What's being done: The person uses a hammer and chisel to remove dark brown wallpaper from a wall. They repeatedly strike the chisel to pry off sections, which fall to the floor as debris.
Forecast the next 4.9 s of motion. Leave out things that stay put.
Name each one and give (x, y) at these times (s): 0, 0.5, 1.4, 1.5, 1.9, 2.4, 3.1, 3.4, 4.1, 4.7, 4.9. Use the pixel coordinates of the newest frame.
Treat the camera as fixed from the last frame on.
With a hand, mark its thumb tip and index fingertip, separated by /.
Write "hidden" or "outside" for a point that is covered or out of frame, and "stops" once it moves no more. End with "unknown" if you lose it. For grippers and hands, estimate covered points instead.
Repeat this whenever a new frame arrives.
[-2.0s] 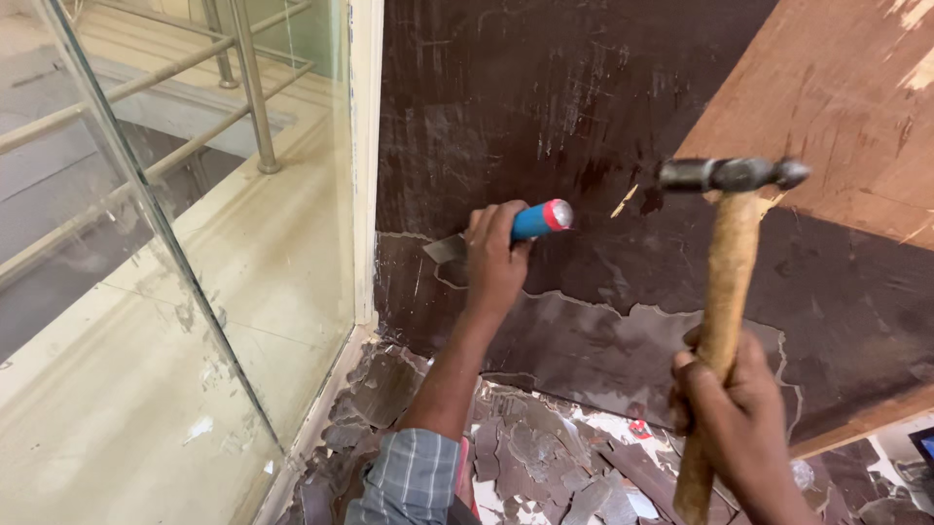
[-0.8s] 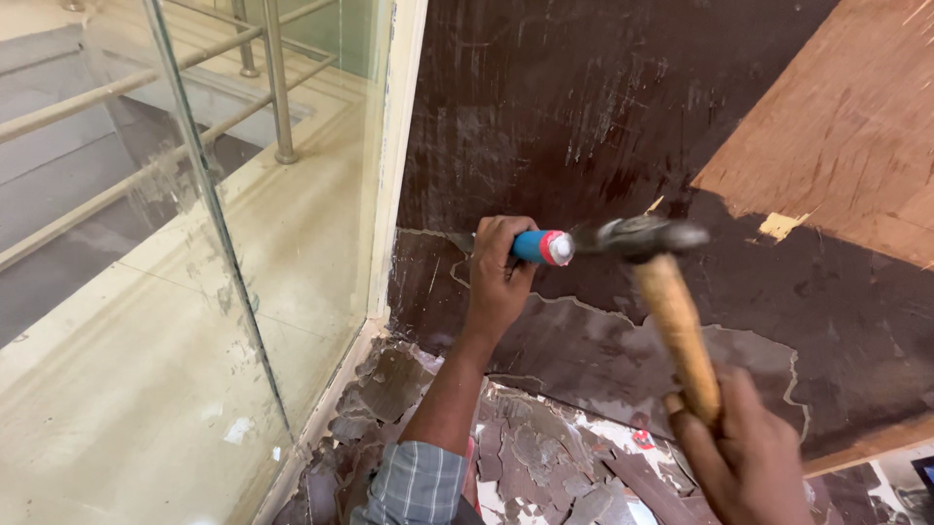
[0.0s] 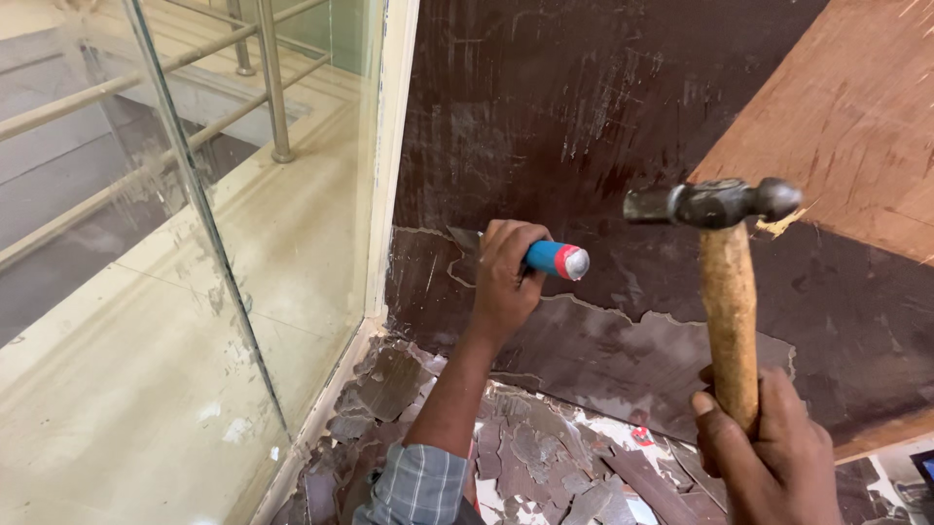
ball-peen hammer with wooden handle: (731, 306) (646, 325) (694, 309) (735, 304) (710, 333) (717, 347) (661, 346) (686, 356) (755, 359) (718, 379) (717, 379)
chisel with blue and red handle: (531, 254) (516, 249) (532, 249) (536, 250) (481, 234) (544, 259) (556, 269) (554, 259) (564, 270) stops
left hand: (546, 259)/(547, 237) (535, 248)/(532, 231) (544, 259)/(546, 235) (545, 262)/(549, 236) (508, 239)/(493, 214) (558, 267)/(562, 242) (560, 277)/(572, 255) (553, 268)/(559, 243) (575, 279)/(584, 255) (571, 279)/(579, 257) (568, 283)/(578, 261)
right hand: (702, 403)/(714, 393) (656, 407)/(679, 390) (682, 405)/(689, 393) (704, 402)/(712, 395) (695, 418)/(707, 411) (684, 421)/(697, 410) (649, 417)/(660, 418) (667, 418)/(671, 406) (703, 430)/(711, 421) (672, 437)/(680, 427) (660, 431)/(671, 415)

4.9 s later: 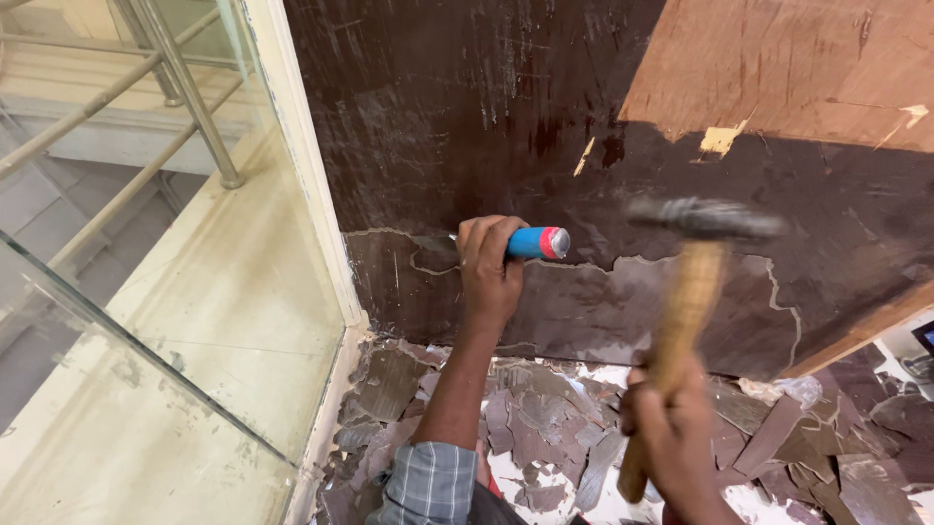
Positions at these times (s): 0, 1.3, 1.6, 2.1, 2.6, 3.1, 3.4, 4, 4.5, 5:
ball-peen hammer with wooden handle: (683, 314) (651, 343) (674, 329) (735, 320) (745, 345) (710, 349) (614, 360) (688, 349) (687, 343) (669, 354)
chisel with blue and red handle: (511, 242) (509, 249) (454, 240) (513, 258) (507, 260) (509, 262) (511, 263) (514, 260) (497, 257) (512, 270)
left hand: (520, 250)/(522, 227) (510, 257)/(519, 235) (472, 249)/(467, 227) (519, 264)/(527, 242) (511, 266)/(520, 246) (514, 265)/(519, 246) (513, 266)/(521, 248) (512, 268)/(524, 247) (501, 266)/(510, 243) (513, 277)/(522, 258)
right hand: (637, 378)/(645, 360) (616, 402)/(620, 396) (636, 396)/(644, 381) (672, 388)/(678, 379) (668, 401)/(679, 397) (641, 411)/(653, 409) (587, 426)/(589, 414) (630, 407)/(638, 397) (631, 408)/(636, 400) (620, 419)/(626, 406)

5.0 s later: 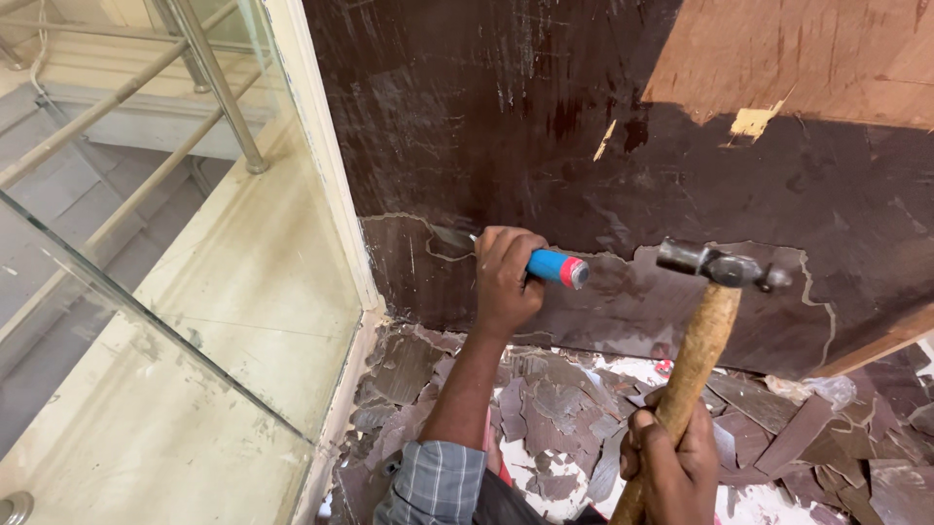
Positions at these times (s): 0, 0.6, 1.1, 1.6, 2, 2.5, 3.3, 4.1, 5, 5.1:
ball-peen hammer with wooden handle: (700, 350) (690, 383) (685, 373) (667, 370) (660, 360) (659, 361) (712, 358) (627, 338) (707, 348) (681, 355)
chisel with blue and red handle: (531, 260) (522, 261) (520, 265) (516, 265) (520, 264) (487, 252) (500, 249) (505, 244) (510, 241) (514, 240)
left hand: (533, 267)/(542, 247) (532, 269)/(531, 252) (532, 268)/(531, 254) (529, 269)/(527, 252) (529, 272)/(531, 251) (501, 260)/(498, 240) (521, 241)/(513, 233) (519, 248)/(518, 231) (518, 251)/(522, 226) (519, 252)/(525, 226)
right hand: (644, 418)/(651, 403) (630, 433)/(636, 420) (625, 434)/(631, 421) (619, 429)/(624, 417) (616, 418)/(617, 410) (615, 422)/(619, 410) (642, 423)/(645, 418) (605, 410)/(606, 396) (643, 410)/(651, 400) (618, 408)/(623, 403)

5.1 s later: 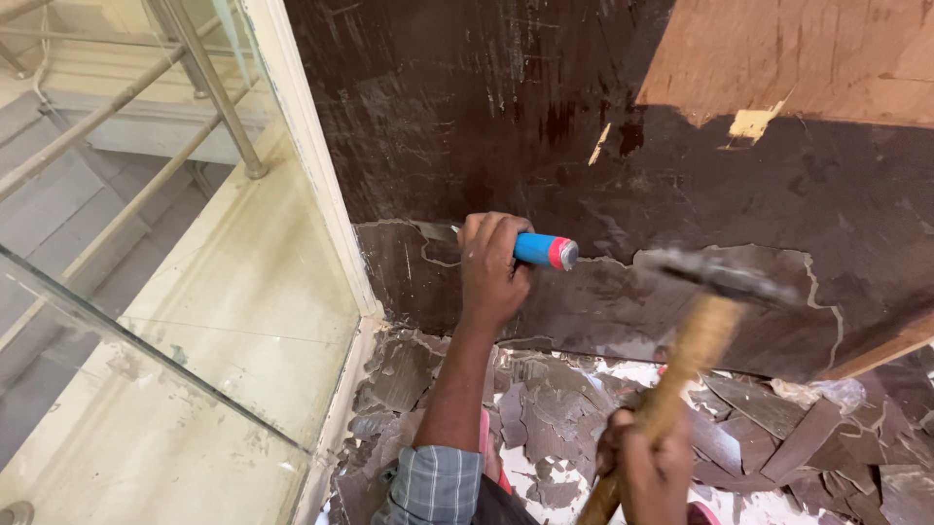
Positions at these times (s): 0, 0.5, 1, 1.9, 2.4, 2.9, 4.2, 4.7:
ball-peen hammer with wooden handle: (686, 359) (670, 350) (653, 342) (617, 330) (606, 339) (647, 340) (662, 303) (667, 319)
chisel with blue and red handle: (515, 245) (499, 246) (485, 245) (490, 243) (455, 243) (463, 231) stops
left hand: (521, 257)/(526, 232) (509, 256)/(508, 233) (518, 233)/(498, 222) (511, 246)/(503, 225) (470, 250)/(470, 225) (483, 234)/(475, 212) (481, 229)/(465, 213) (480, 234)/(467, 213)
right hand: (623, 413)/(628, 407) (630, 417)/(635, 402) (618, 423)/(620, 408) (597, 404)/(598, 397) (597, 407)/(604, 398) (617, 413)/(623, 402) (616, 386)/(623, 373) (610, 391)/(616, 374)

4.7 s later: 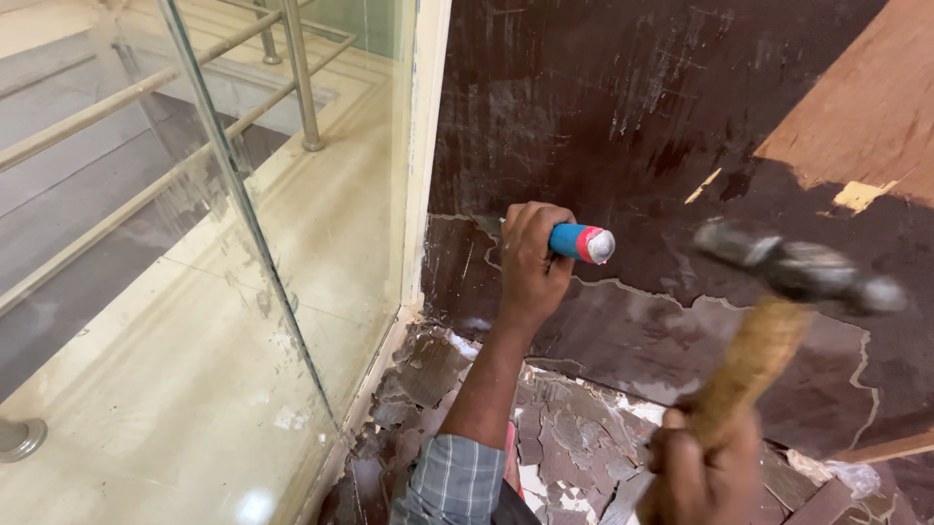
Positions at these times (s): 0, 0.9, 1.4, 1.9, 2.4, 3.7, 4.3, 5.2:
ball-peen hammer with wooden handle: (752, 362) (670, 359) (669, 381) (633, 373) (618, 374) (606, 389) (666, 392) (894, 465)
chisel with blue and red handle: (553, 238) (557, 250) (555, 256) (541, 258) (533, 262) (524, 286) (552, 346) (527, 374)
left hand: (572, 245)/(570, 222) (559, 261)/(575, 235) (557, 265)/(571, 244) (539, 265)/(557, 241) (525, 266)/(546, 244) (520, 286)/(541, 279) (551, 346)/(569, 336) (535, 391)/(534, 362)
right hand: (679, 420)/(688, 405) (637, 428)/(640, 422) (626, 430)/(631, 420) (608, 434)/(612, 427) (596, 431)/(597, 428) (584, 425)/(582, 422) (638, 433)/(644, 428) (817, 480)/(831, 473)

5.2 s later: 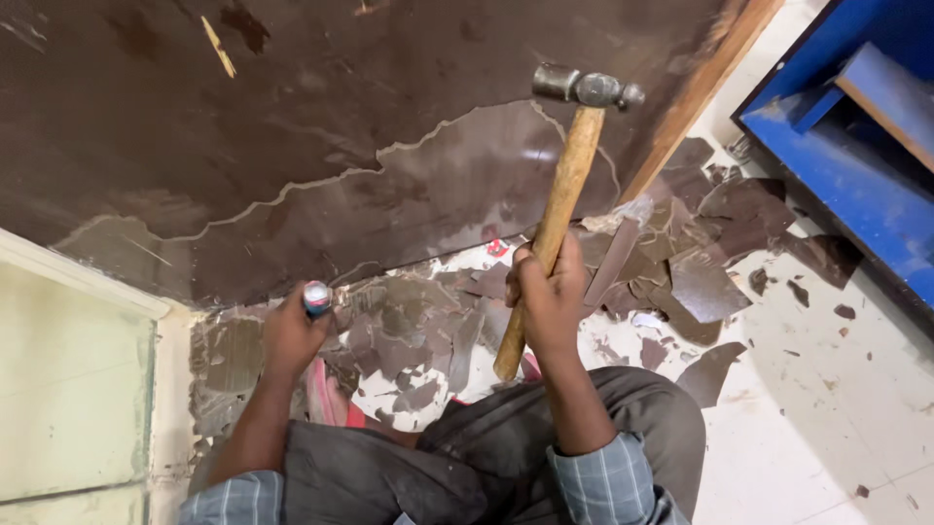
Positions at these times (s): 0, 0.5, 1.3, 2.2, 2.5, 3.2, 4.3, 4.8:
ball-peen hammer with wooden handle: (565, 197) (689, 80) (749, 106) (754, 114) (789, 116) (820, 125) (691, 113) (659, 136)
chisel with blue and red handle: (315, 300) (343, 245) (485, 7) outside (550, 37) (626, 112) (603, 92) (583, 88)
left hand: (334, 310)/(316, 285) (371, 242)/(343, 229) (536, 8)/outside outside (582, 42)/(562, 9) (645, 131)/(643, 95) (628, 99)/(609, 78) (603, 114)/(599, 93)
right hand: (522, 249)/(532, 234) (647, 140)/(662, 124) (692, 169)/(692, 160) (699, 169)/(698, 167) (733, 166)/(732, 168) (767, 178)/(768, 175) (735, 196)/(766, 152) (713, 186)/(744, 165)

